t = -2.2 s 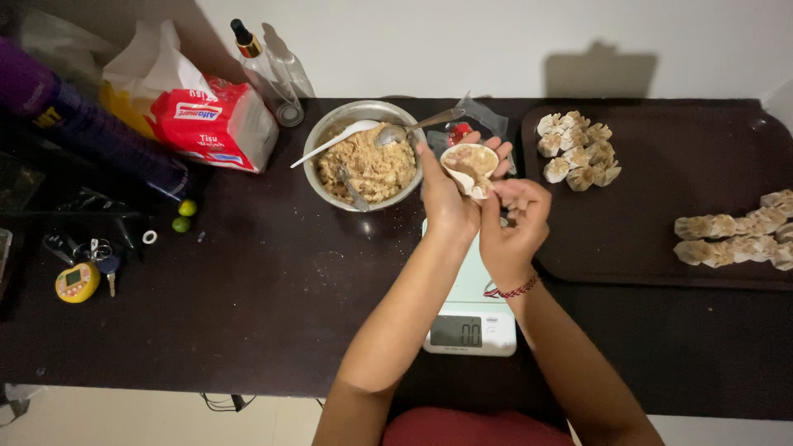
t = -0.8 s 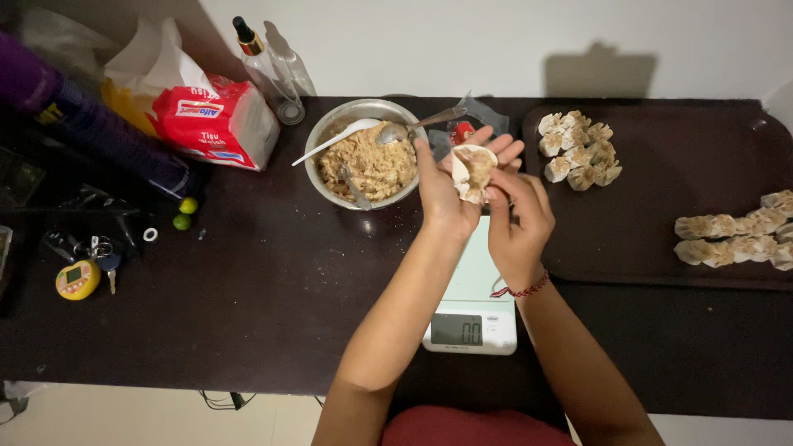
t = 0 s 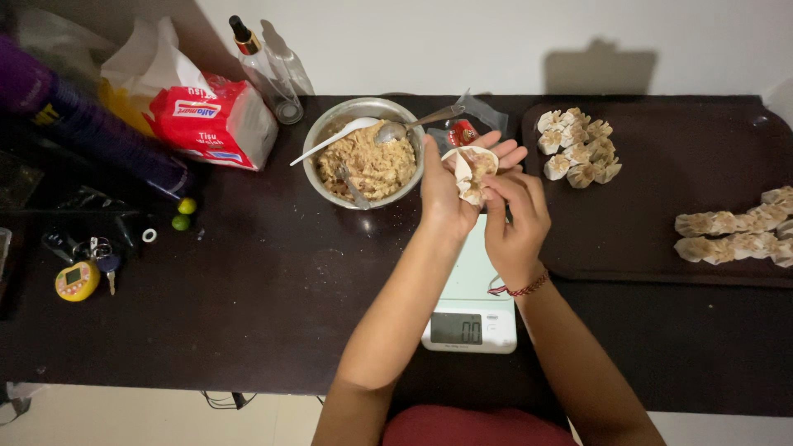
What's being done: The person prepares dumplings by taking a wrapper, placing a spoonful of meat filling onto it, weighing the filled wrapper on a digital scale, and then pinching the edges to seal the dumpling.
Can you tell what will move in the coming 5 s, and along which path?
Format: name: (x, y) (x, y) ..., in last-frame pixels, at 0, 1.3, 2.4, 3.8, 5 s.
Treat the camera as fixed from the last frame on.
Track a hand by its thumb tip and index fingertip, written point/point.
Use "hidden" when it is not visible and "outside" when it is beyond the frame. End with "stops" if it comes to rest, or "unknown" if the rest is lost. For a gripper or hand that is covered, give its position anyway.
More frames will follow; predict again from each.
left hand: (428, 139)/(496, 134) (425, 137)/(494, 130) (413, 139)/(491, 125) (409, 139)/(479, 121) (413, 141)/(483, 124)
right hand: (495, 183)/(488, 175) (494, 179)/(487, 171) (494, 183)/(489, 176) (491, 194)/(514, 176) (481, 192)/(497, 173)

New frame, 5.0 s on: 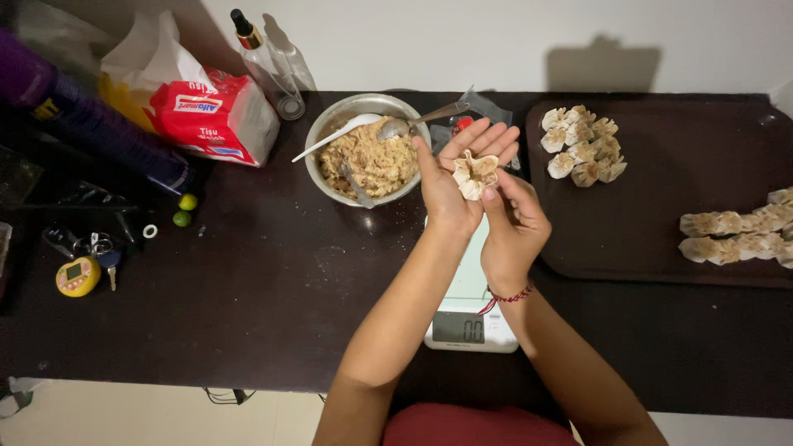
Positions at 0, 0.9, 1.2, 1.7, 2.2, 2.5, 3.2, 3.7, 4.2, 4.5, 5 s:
left hand: (416, 138)/(487, 121) (402, 159)/(460, 118) (403, 141)/(479, 114) (418, 135)/(498, 122) (414, 133)/(487, 121) (433, 123)/(506, 131) (442, 125)/(511, 134) (434, 123)/(503, 127) (429, 127)/(501, 128) (420, 133)/(496, 119) (429, 127)/(501, 124)
right hand: (485, 190)/(500, 170) (498, 187)/(529, 172) (499, 184)/(513, 167) (491, 187)/(495, 177) (516, 182)/(496, 192) (495, 185)/(484, 174) (498, 191)/(496, 196) (486, 186)/(482, 182) (496, 185)/(497, 179) (503, 178)/(496, 172) (506, 180)/(499, 179)

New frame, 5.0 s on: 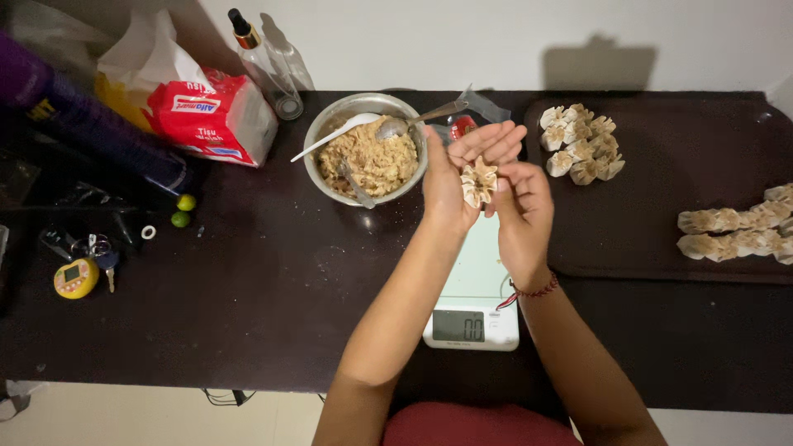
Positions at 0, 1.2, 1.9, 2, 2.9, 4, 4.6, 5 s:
pleated meat dumpling: (478, 182) (500, 172) (502, 170) (502, 169) (498, 171) (499, 176) stops
left hand: (429, 127)/(500, 123) (531, 209)/(522, 126) (539, 188)/(529, 162) (539, 187)/(529, 166) (540, 175)/(516, 176) (541, 175)/(519, 181) (545, 192)/(533, 167) (551, 198)/(534, 180)
right hand: (506, 179)/(499, 178) (522, 181)/(520, 171) (512, 184)/(523, 175) (516, 188)/(533, 185) (502, 194)/(507, 179) (519, 182)/(519, 156) (525, 180)/(527, 163) (520, 189)/(527, 174)

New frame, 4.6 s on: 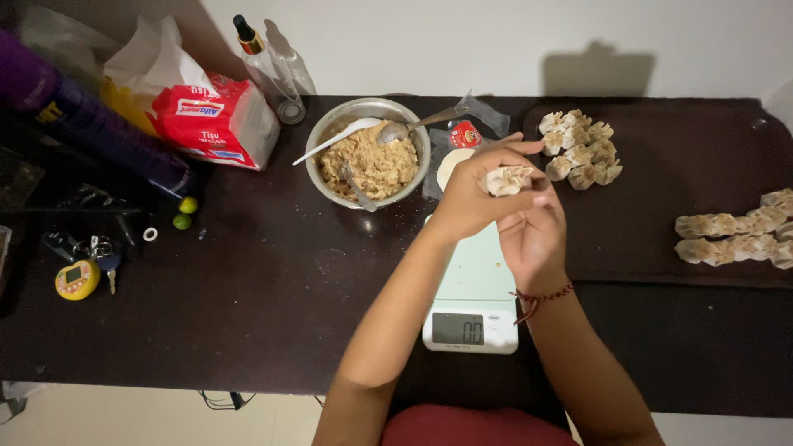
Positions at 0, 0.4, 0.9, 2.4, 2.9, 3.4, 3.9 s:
pleated meat dumpling: (508, 181) (503, 180) (499, 180) (491, 175) (537, 160) (570, 169) (578, 194)
left hand: (543, 196)/(531, 172) (549, 202)/(532, 185) (547, 191)/(534, 177) (530, 176)/(514, 178) (542, 197)/(532, 139) (560, 177)/(561, 158) (570, 194)/(570, 188)
right hand: (523, 185)/(526, 168) (519, 193)/(526, 179) (507, 198)/(516, 171) (518, 191)/(515, 173) (545, 184)/(552, 159) (583, 180)/(583, 172) (590, 199)/(593, 193)

